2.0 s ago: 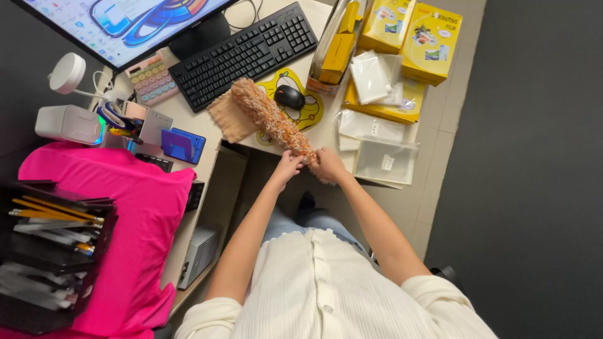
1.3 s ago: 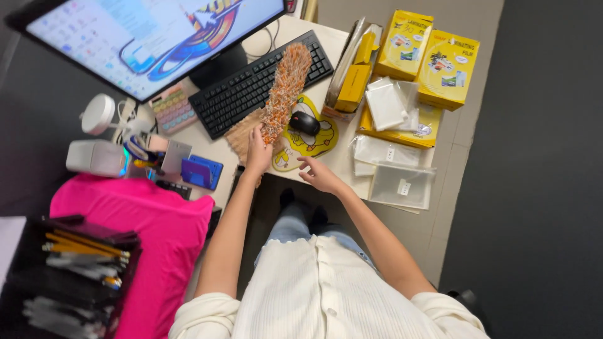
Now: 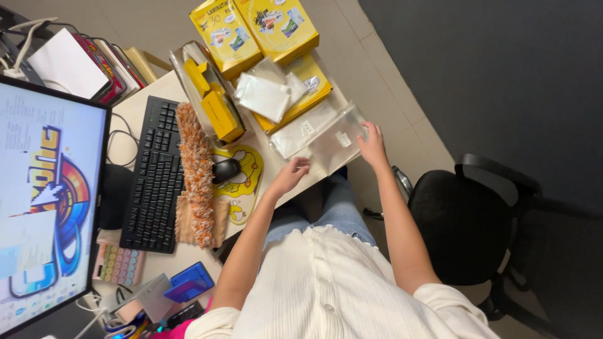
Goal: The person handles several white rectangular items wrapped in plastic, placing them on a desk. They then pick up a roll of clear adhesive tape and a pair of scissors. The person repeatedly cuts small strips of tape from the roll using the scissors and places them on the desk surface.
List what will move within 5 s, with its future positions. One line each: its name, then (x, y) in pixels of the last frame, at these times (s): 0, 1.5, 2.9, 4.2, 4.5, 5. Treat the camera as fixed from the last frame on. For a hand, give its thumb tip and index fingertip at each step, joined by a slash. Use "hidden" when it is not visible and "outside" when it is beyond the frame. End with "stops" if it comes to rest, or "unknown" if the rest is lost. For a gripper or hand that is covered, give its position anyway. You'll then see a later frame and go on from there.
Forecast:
large clear plastic sleeve pack: (334, 143) (342, 57) (318, 51) (354, 57) (344, 69) (311, 115)
long white plastic-wrapped pack: (303, 130) (303, 130) (303, 130) (303, 130) (303, 130) (316, 121)
left hand: (307, 168)/(308, 161) (312, 109)/(303, 107) (298, 102)/(291, 96) (321, 109)/(313, 110) (315, 116)/(309, 117) (296, 144)/(288, 140)
right hand: (359, 136)/(363, 121) (357, 76)/(361, 70) (363, 66)/(368, 59) (358, 55)/(353, 42) (348, 94)/(341, 94) (328, 124)/(325, 123)

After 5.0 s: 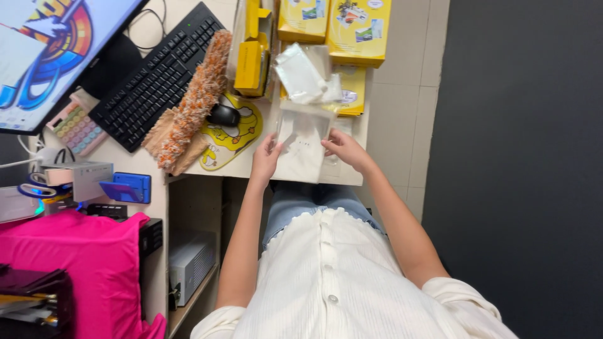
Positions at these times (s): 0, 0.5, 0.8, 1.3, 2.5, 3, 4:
large clear plastic sleeve pack: (301, 144) (255, 153) (254, 145) (233, 147) stops
long white plastic-wrapped pack: (309, 121) (331, 125) (325, 128) (308, 137) (287, 152) (279, 130) (270, 156)
left hand: (281, 143)/(277, 133) (246, 153)/(242, 145) (252, 150)/(240, 135) (283, 146)/(287, 140) (250, 117)/(256, 118) (265, 130)/(269, 129) (260, 134)/(284, 140)
right hand: (322, 142)/(320, 138) (312, 151)/(312, 136) (326, 145)/(326, 125) (315, 147)/(308, 136) (285, 142)/(291, 128) (281, 136)/(289, 110) (269, 171)/(268, 164)

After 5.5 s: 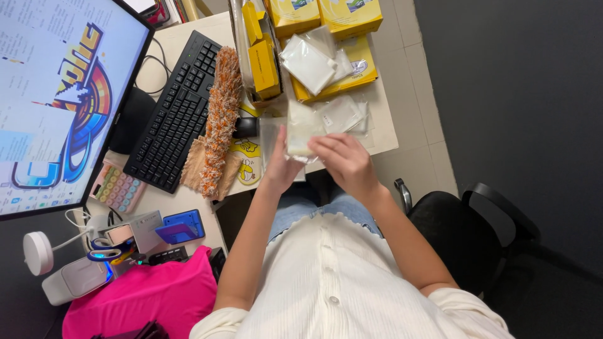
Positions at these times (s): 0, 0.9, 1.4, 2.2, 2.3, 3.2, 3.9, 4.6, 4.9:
long white plastic-wrapped pack: (303, 132) (286, 146) (277, 148) hidden hidden hidden hidden hidden hidden
small clear labeled sleeve pack: (339, 115) (334, 120) (333, 125) (297, 130) (260, 135) stops
white labeled plastic-wrapped pack: (361, 119) (361, 119) (361, 119) (343, 111) (344, 113) (343, 121) (358, 126) (361, 136) (344, 137)
left hand: (280, 128)/(307, 126) (284, 145)/(267, 131) (316, 143)/(307, 125) (278, 149)/(269, 147) (280, 151)/(270, 146) (325, 125)/(312, 112) (325, 121)/(330, 123) (318, 150)/(313, 146) (322, 156)/(311, 142)
right hand: (322, 154)/(312, 142) (331, 154)/(325, 128) (339, 149)/(335, 144) (336, 135)/(340, 116) (338, 136)/(344, 108) (343, 123)/(346, 108) (358, 121)/(347, 122) (361, 122)/(361, 121) (338, 127)/(338, 124)

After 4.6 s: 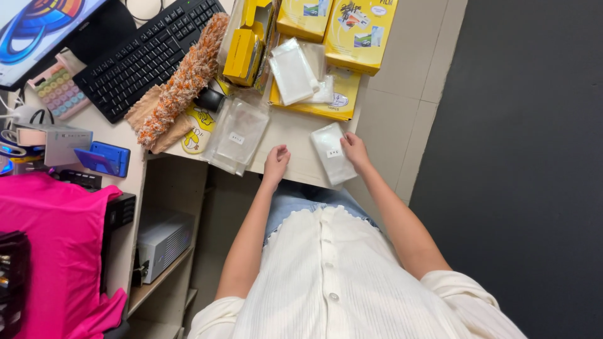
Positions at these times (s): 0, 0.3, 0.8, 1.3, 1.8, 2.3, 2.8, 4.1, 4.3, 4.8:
white labeled plastic-wrapped pack: (334, 153) (315, 150) (307, 141) (303, 146) stops
white plastic-wrapped pack: (293, 72) (293, 72) (293, 72) (293, 72) (282, 84) (286, 81) (272, 73) stops
translucent plastic-wrapped pack: (315, 58) (315, 58) (315, 58) (315, 58) (311, 81) (324, 64) (301, 91) (303, 92) (290, 97) (290, 97)
left hand: (289, 152)/(285, 146) (290, 159)/(283, 143) (286, 157)/(277, 140) (276, 122)/(272, 107) (278, 101)/(283, 103) (288, 108)/(285, 100) (272, 91)/(277, 91) (272, 103)/(251, 85) (276, 107)/(257, 87) (360, 110)/(362, 103)
right hand: (340, 138)/(340, 138) (315, 137)/(316, 134) (311, 129)/(303, 118) (308, 86)/(314, 69) (308, 89)/(312, 99) (344, 82)/(348, 70) (335, 94)/(332, 88) (323, 108)/(336, 83) (332, 114)/(341, 92) (399, 114)/(396, 96)

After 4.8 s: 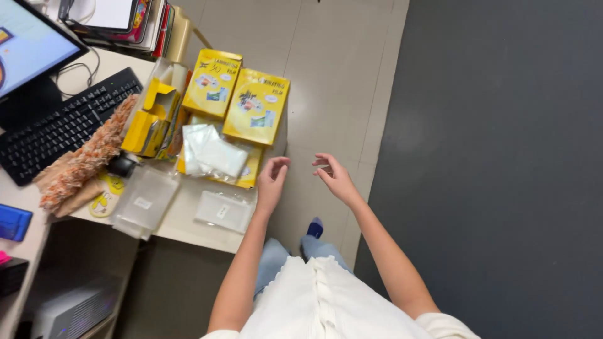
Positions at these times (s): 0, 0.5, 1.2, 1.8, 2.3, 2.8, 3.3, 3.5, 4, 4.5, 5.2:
roll of clear adhesive tape: hidden hidden hidden (77, 131) (77, 131) (87, 131) (64, 97) (68, 85) (88, 70) (145, 93) (244, 165)
left hand: (285, 167)/(287, 161) (305, 118)/(308, 114) (276, 10)/(275, 9) (200, 68)/(198, 69) (123, 90)/(114, 98) (112, 98)/(104, 107) (95, 94)/(84, 99) (94, 77)/(82, 89) (109, 67)/(110, 76) (159, 99)/(163, 103) (260, 174)/(260, 167)
right hand: (319, 170)/(316, 155) (335, 124)/(330, 110) (288, 8)/(278, 4) (193, 43)/(184, 49) (110, 92)/(107, 98) (97, 132)/(84, 132) (70, 95)/(63, 100) (81, 87)/(75, 86) (92, 75)/(93, 74) (147, 96)/(147, 96) (230, 173)/(240, 179)

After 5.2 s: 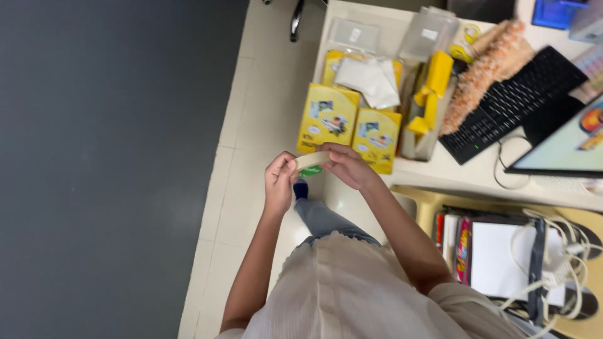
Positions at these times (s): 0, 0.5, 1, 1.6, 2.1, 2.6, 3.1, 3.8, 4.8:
roll of clear adhesive tape: (310, 164) (260, 122) (274, 86) (361, 8) outside outside outside outside outside
left hand: (292, 160)/(296, 169) (238, 118)/(255, 124) (268, 89)/(266, 95) (354, 22)/(348, 25) outside outside outside outside outside
right hand: (332, 152)/(321, 150) (280, 121)/(278, 129) (285, 92)/(281, 96) (361, 32)/(358, 37) outside outside outside outside (533, 17)/(526, 3)

